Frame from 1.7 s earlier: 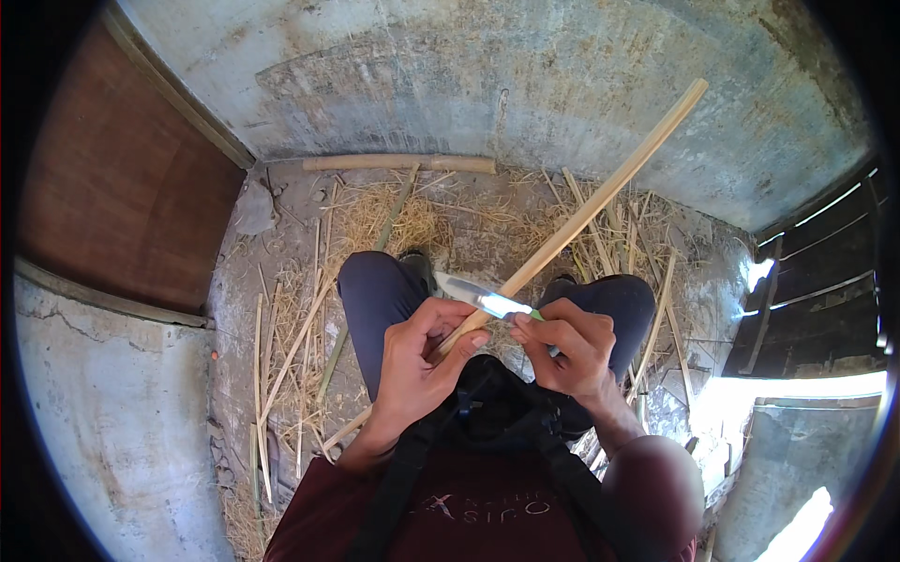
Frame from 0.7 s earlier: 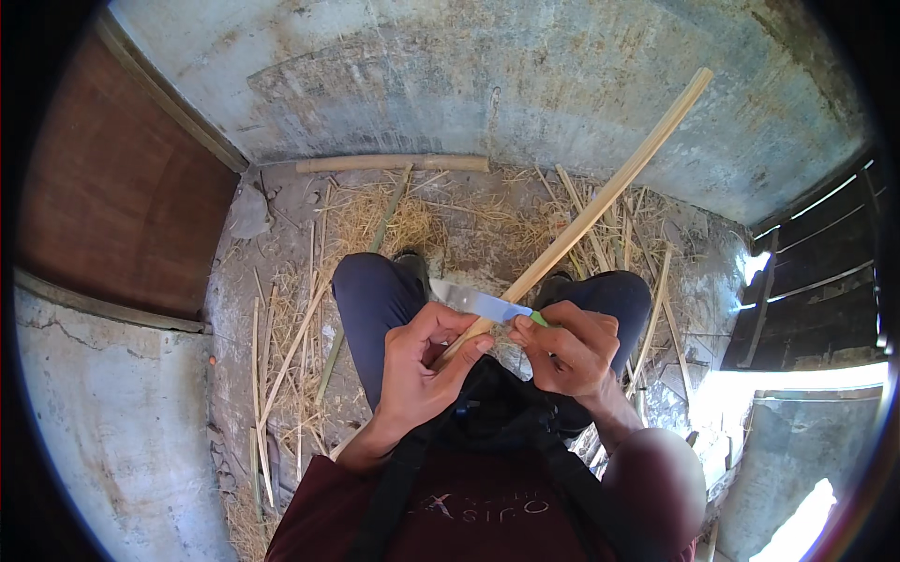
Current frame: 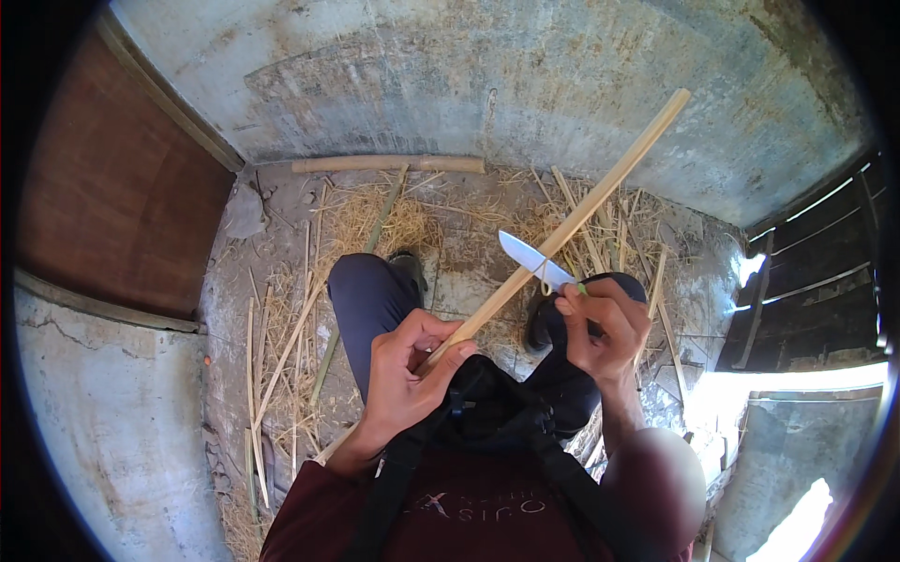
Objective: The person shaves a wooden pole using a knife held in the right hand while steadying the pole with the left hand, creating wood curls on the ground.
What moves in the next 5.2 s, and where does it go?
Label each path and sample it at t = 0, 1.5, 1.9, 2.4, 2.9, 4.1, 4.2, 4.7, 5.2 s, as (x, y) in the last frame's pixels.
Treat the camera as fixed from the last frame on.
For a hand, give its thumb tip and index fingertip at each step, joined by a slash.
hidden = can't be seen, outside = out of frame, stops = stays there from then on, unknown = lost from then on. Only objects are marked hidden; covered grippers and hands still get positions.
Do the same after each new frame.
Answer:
long pale bamboo strip: (509, 288) (464, 303) (459, 313) (427, 300) (459, 286) (504, 293) (504, 292) (485, 262) (502, 267)
knife with green handle: (554, 275) (611, 194) (641, 169) (661, 210) (552, 239) (583, 237) (586, 234) (500, 296) (483, 311)
left hand: (468, 343)/(457, 333) (427, 354)/(416, 351) (419, 361)/(410, 357) (408, 340)/(397, 329) (432, 332)/(430, 317) (467, 347)/(465, 332) (466, 346)/(470, 335) (452, 327)/(462, 319) (462, 323)/(468, 327)
right hand: (554, 298)/(566, 298) (616, 209)/(622, 212) (644, 183)/(645, 186) (656, 209)/(664, 208) (557, 266)/(571, 243) (541, 262)/(567, 232) (545, 258)/(570, 229) (513, 316)/(522, 300) (491, 339)/(503, 325)

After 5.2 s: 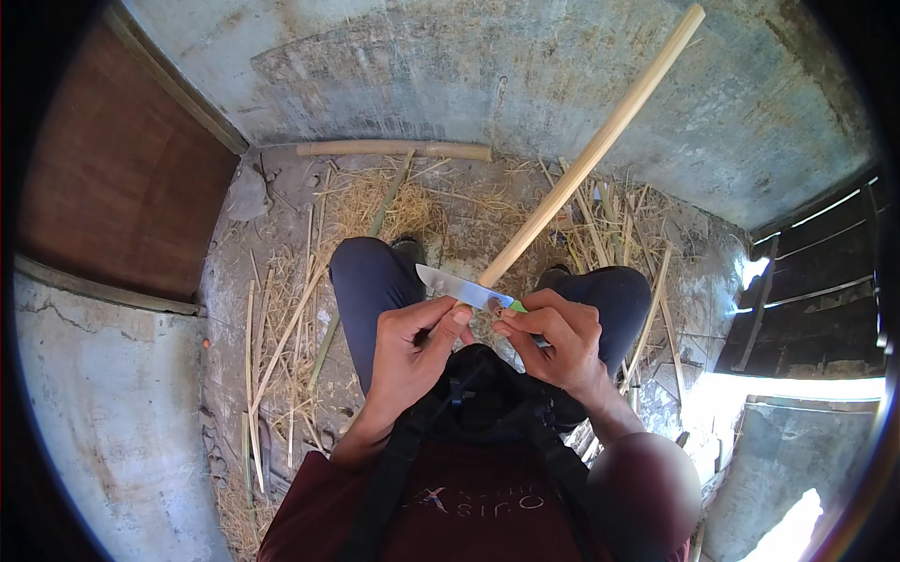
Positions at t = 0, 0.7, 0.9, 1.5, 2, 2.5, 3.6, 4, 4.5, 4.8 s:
long pale bamboo strip: (509, 254) (524, 260) (523, 259) (519, 257) (528, 262) (520, 265) (518, 269) (509, 268) (527, 269) (534, 269)
knife with green handle: (488, 299) (490, 305) (500, 296) (519, 279) (491, 303) (547, 263) (542, 269) (567, 248) (490, 303) (509, 292)
left hand: (467, 311)/(472, 315) (477, 322)/(478, 314) (478, 320)/(476, 301) (460, 308)/(473, 300) (473, 317)/(470, 317) (469, 320)/(469, 320) (467, 322)/(468, 320) (454, 324)/(453, 321) (472, 325)/(466, 323) (474, 331)/(469, 324)
right hand: (496, 328)/(508, 314) (494, 331)/(519, 325) (504, 324)/(525, 317) (520, 306)/(537, 299) (496, 329)/(518, 323) (545, 292)/(563, 297) (540, 294)/(558, 300) (566, 272)/(579, 274) (499, 326)/(515, 322) (510, 318)/(528, 314)

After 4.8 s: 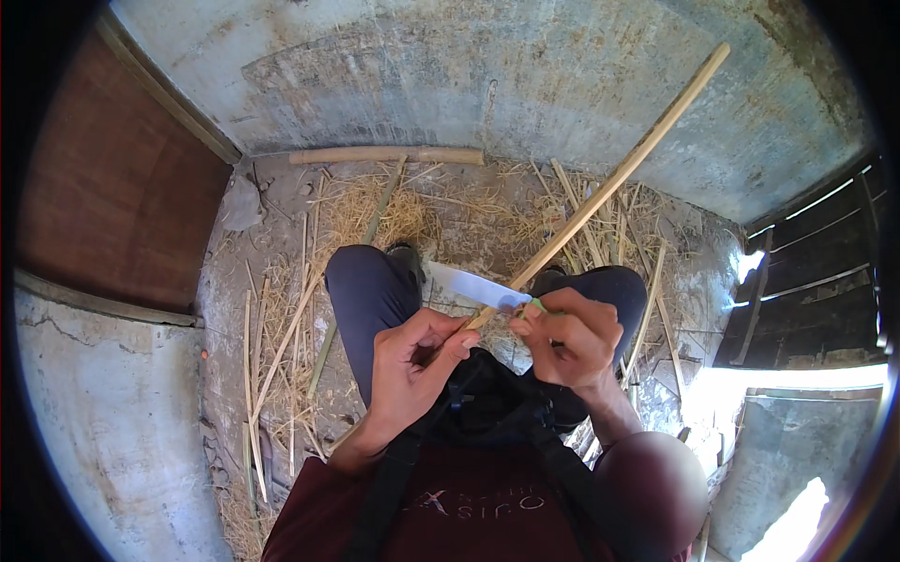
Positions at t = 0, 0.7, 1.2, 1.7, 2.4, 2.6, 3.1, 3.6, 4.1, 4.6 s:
long pale bamboo strip: (527, 273) (524, 275) (500, 287) (516, 278) (520, 267) (529, 270) (531, 271) (512, 268) (534, 276) (533, 277)
knife with green handle: (503, 296) (512, 295) (588, 239) (507, 295) (499, 310) (494, 319) (497, 317) (521, 286) (503, 315) (527, 299)
left hand: (470, 336)/(464, 329) (465, 340)/(457, 330) (446, 346)/(442, 339) (462, 340)/(454, 340) (471, 328)/(472, 329) (478, 335)/(476, 341) (483, 336)/(475, 338) (469, 336)/(458, 340) (484, 344)/(468, 352) (483, 347)/(460, 359)
right hand: (505, 322)/(523, 318) (516, 318)/(537, 316) (582, 261)/(604, 269) (508, 320)/(530, 307) (502, 335)/(524, 321) (496, 341)/(522, 331) (500, 336)/(519, 329) (521, 312)/(543, 306) (507, 333)/(529, 325) (521, 321)/(551, 316)

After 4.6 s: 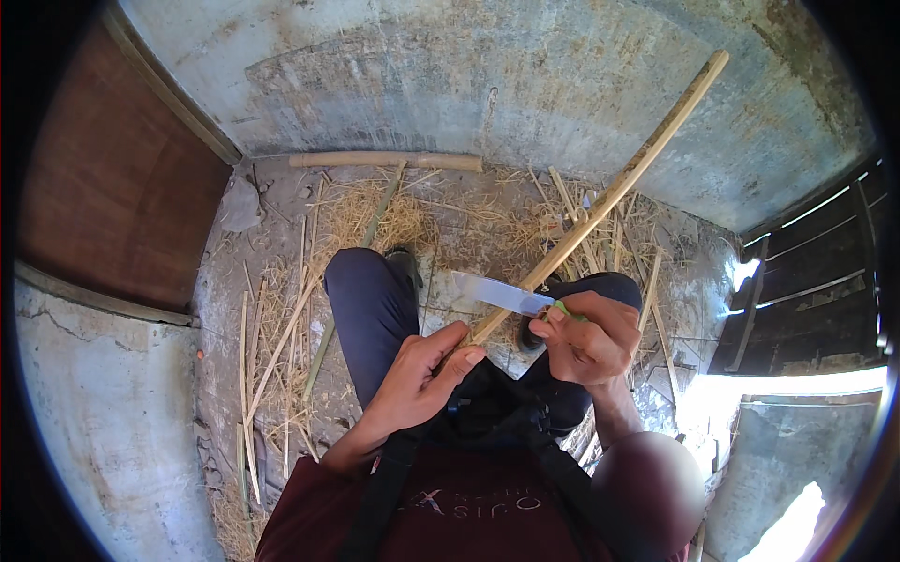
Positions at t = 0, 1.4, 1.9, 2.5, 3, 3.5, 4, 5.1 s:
long pale bamboo strip: (532, 281) (479, 293) (464, 274) (490, 264) (499, 271) (498, 269) (500, 271) (498, 278)
knife with green handle: (526, 302) (633, 197) (632, 196) (484, 304) (470, 326) (469, 329) (469, 327) (470, 317)
left hand: (482, 349)/(459, 361) (436, 355)/(423, 377) (421, 340)/(429, 370) (444, 330)/(457, 364) (470, 342)/(476, 362) (469, 342)/(481, 352) (469, 337)/(467, 355) (469, 322)/(469, 332)
right hand: (520, 324)/(549, 319) (633, 212)/(647, 229) (629, 219)/(643, 226) (493, 330)/(507, 318) (484, 346)/(495, 337) (481, 351)/(487, 340) (478, 352)/(487, 341) (486, 338)/(487, 335)

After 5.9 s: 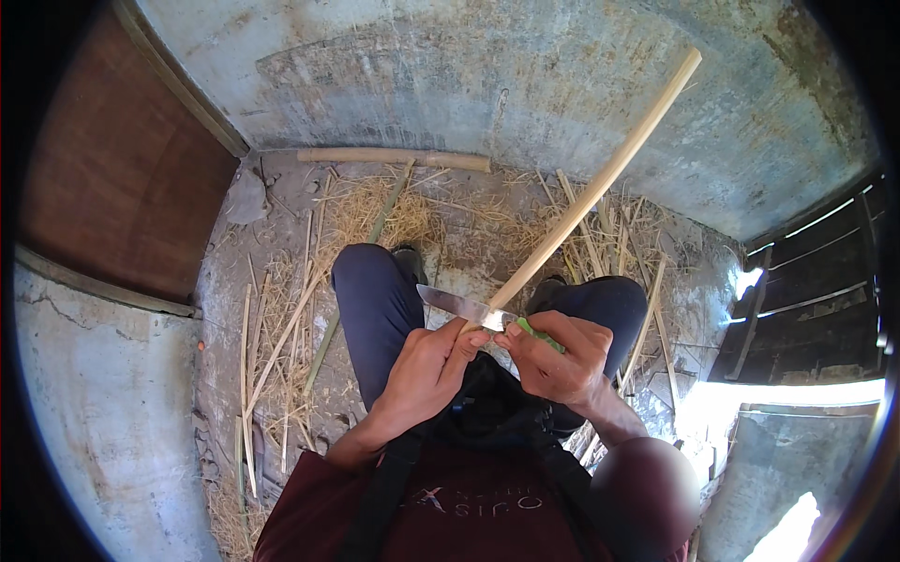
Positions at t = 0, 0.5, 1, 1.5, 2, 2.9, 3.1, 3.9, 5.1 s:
long pale bamboo strip: (520, 277) (502, 275) (497, 279) (489, 284) (465, 292) (498, 269) (495, 268) (527, 280) (519, 279)
knife with green handle: (495, 319) (521, 297) (522, 294) (539, 281) (630, 202) (489, 303) (525, 269) (487, 322) (533, 283)
left hand: (482, 330)/(477, 337) (467, 336)/(460, 331) (457, 335)/(451, 343) (451, 336)/(446, 343) (431, 344)/(427, 363) (459, 317)/(483, 327) (462, 317)/(487, 318) (486, 341)/(481, 357) (475, 345)/(490, 338)
right hand: (504, 335)/(511, 336) (523, 320)/(537, 314) (530, 315)/(546, 310) (550, 300)/(564, 299) (635, 217)/(644, 228) (499, 323)/(518, 313) (524, 295)/(545, 290) (489, 344)/(511, 329) (537, 305)/(562, 307)

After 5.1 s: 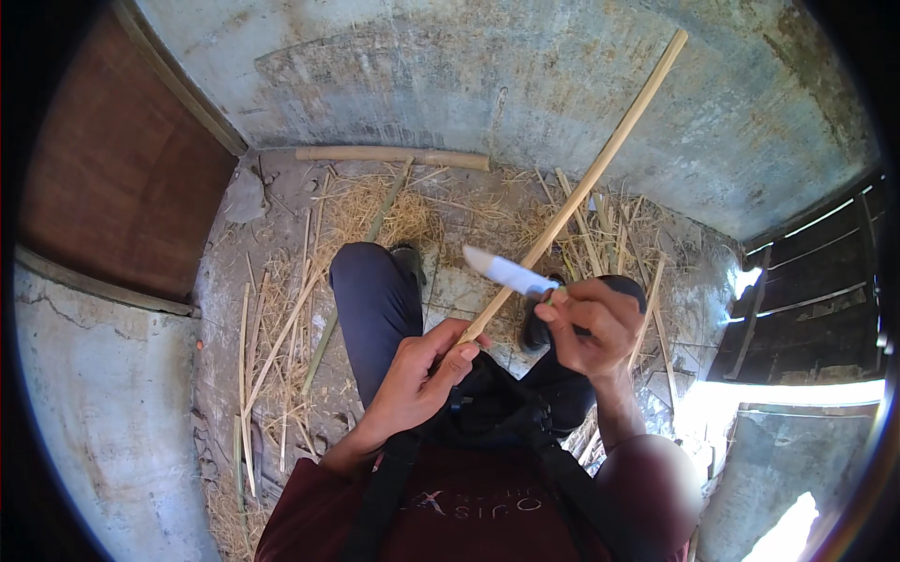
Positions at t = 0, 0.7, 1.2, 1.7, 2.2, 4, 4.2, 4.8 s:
long pale bamboo strip: (516, 278) (525, 266) (529, 264) (520, 267) (515, 275) (514, 282) (511, 281) (527, 286)
knife with green handle: (530, 282) (480, 329) (483, 329) (481, 328) (532, 283) (539, 259) (542, 256) (500, 313)
left hand: (472, 344)/(487, 338) (473, 335)/(477, 336) (472, 340)/(470, 337) (469, 334)/(464, 332) (467, 336)/(463, 336) (464, 342)/(481, 331) stops
right hand: (534, 305)/(559, 306) (486, 352)/(500, 336) (489, 349)/(508, 337) (488, 348)/(503, 336) (533, 305)/(558, 308) (542, 283)/(565, 283) (547, 280)/(570, 282) (506, 332)/(531, 324)

